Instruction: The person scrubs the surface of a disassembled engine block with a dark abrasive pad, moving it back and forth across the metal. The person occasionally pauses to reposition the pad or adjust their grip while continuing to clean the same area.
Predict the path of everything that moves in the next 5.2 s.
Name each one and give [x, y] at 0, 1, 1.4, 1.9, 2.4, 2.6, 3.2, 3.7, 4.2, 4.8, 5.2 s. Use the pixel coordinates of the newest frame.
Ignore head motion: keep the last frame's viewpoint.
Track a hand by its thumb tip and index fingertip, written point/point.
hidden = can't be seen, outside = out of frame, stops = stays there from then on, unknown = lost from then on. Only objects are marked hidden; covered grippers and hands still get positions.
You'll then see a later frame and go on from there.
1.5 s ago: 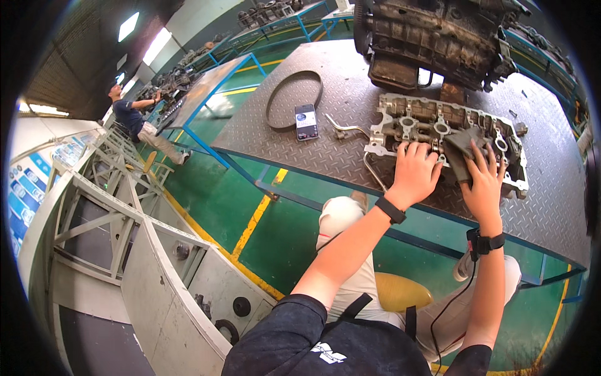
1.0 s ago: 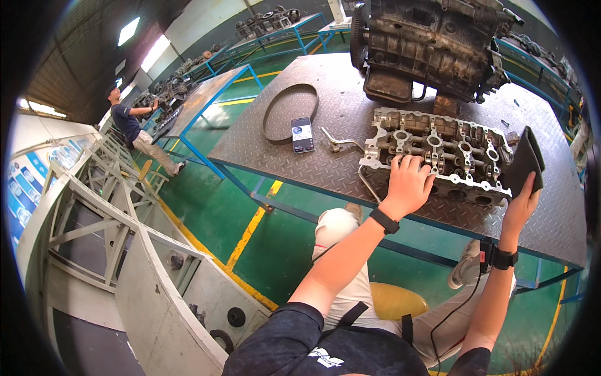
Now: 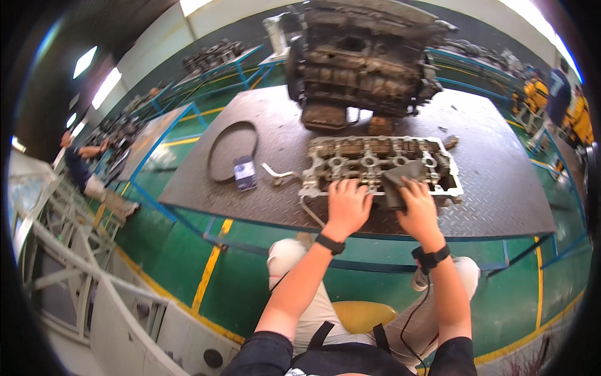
dark folded abrasive pad: [402, 182] [400, 181] [401, 181] [402, 181] [435, 170] [473, 162] [410, 185] [406, 183] [411, 181] [409, 183] [411, 175]
right hand: [402, 212]/[401, 189] [400, 208]/[399, 188] [401, 208]/[399, 188] [401, 209]/[400, 187] [446, 172]/[441, 170] [468, 178]/[470, 164] [400, 209]/[404, 185] [396, 208]/[400, 183] [476, 233]/[476, 198] [402, 214]/[404, 173] [406, 193]/[408, 172]

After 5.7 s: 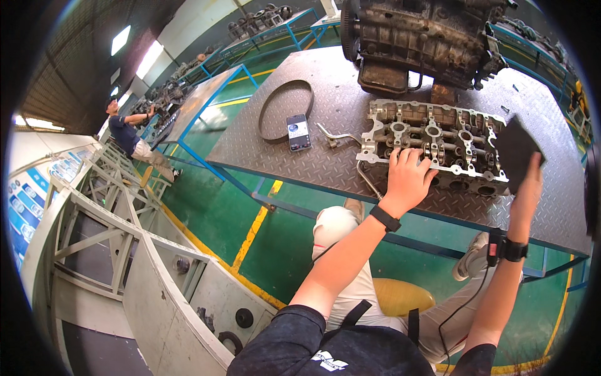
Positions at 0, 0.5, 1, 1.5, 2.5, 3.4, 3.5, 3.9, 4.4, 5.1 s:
dark folded abrasive pad: [518, 152] [472, 160] [491, 152] [458, 150] [463, 150] [463, 155] [463, 153] [461, 151] [460, 150] [497, 140]
right hand: [535, 154]/[527, 150] [470, 193]/[478, 155] [503, 154]/[497, 151] [454, 188]/[457, 159] [457, 178]/[464, 154] [461, 186]/[464, 160] [460, 185]/[464, 158] [460, 181]/[463, 155] [456, 180]/[461, 155] [512, 152]/[508, 148]

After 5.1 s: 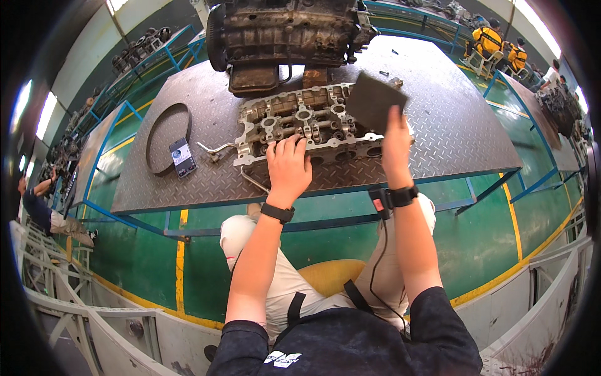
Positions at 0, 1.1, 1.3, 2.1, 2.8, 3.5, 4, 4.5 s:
dark folded abrasive pad: [375, 102] [340, 127] stops
left hand: [306, 157]/[303, 139] [305, 157]/[302, 138] [305, 156]/[301, 138] [306, 157]/[300, 145] [308, 157]/[302, 145] [177, 173]/[179, 165] [170, 179]/[169, 161] [171, 179]/[172, 164]
right hand: [392, 107]/[388, 106] [347, 156]/[345, 129] [346, 157]/[344, 128] [348, 157]/[345, 128] [349, 157]/[346, 128] [346, 157]/[343, 129] [350, 158]/[346, 130] [351, 158]/[346, 129]

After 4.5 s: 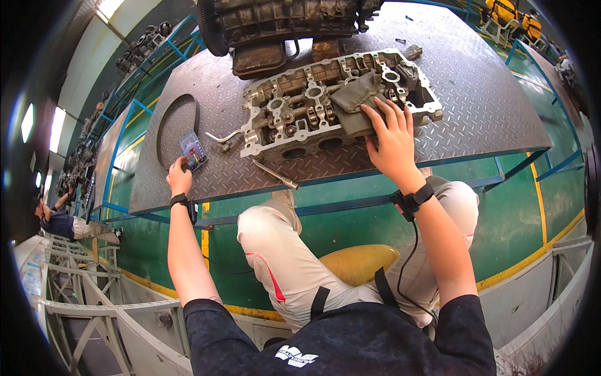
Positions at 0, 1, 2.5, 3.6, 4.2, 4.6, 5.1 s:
left hand: [185, 172]/[184, 157] [185, 172]/[185, 158] [326, 129]/[322, 116] [330, 133]/[322, 115] [329, 133]/[319, 116] [328, 134]/[319, 116] [314, 138]/[309, 114]

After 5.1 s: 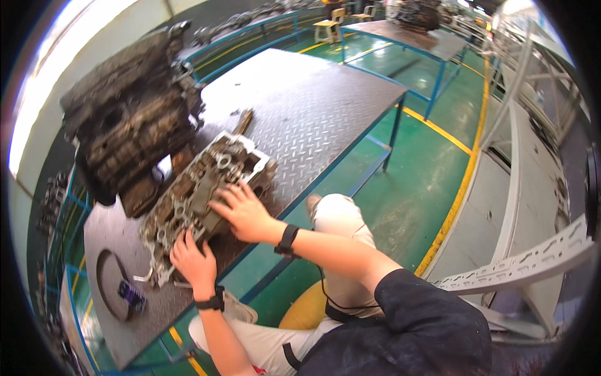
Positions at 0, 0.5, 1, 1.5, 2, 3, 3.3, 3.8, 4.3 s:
dark folded abrasive pad: [208, 199] [206, 196] [208, 193] [207, 193] [207, 194] [257, 136] [215, 167] [216, 187] [216, 187]
right hand: [231, 221]/[212, 202] [228, 224]/[208, 203] [224, 224]/[206, 204] [219, 227]/[206, 203] [220, 227]/[206, 204] [262, 146]/[257, 143] [235, 200]/[219, 182] [236, 213]/[220, 194] [238, 213]/[220, 194]

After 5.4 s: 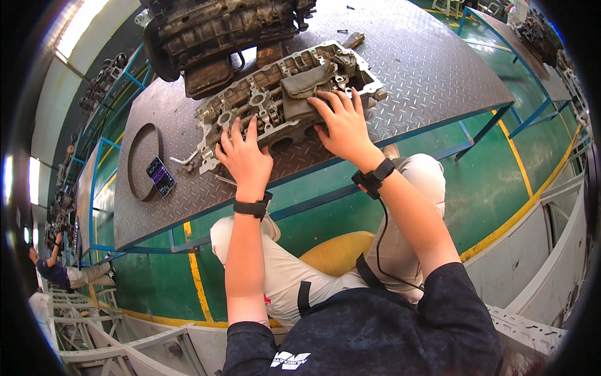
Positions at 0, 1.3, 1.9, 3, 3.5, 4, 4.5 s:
left hand: [260, 148]/[256, 122] [265, 145]/[260, 123] [260, 143]/[252, 123] [162, 193]/[161, 186] [156, 199]/[147, 189] [157, 194]/[149, 188] [183, 160]/[186, 150]

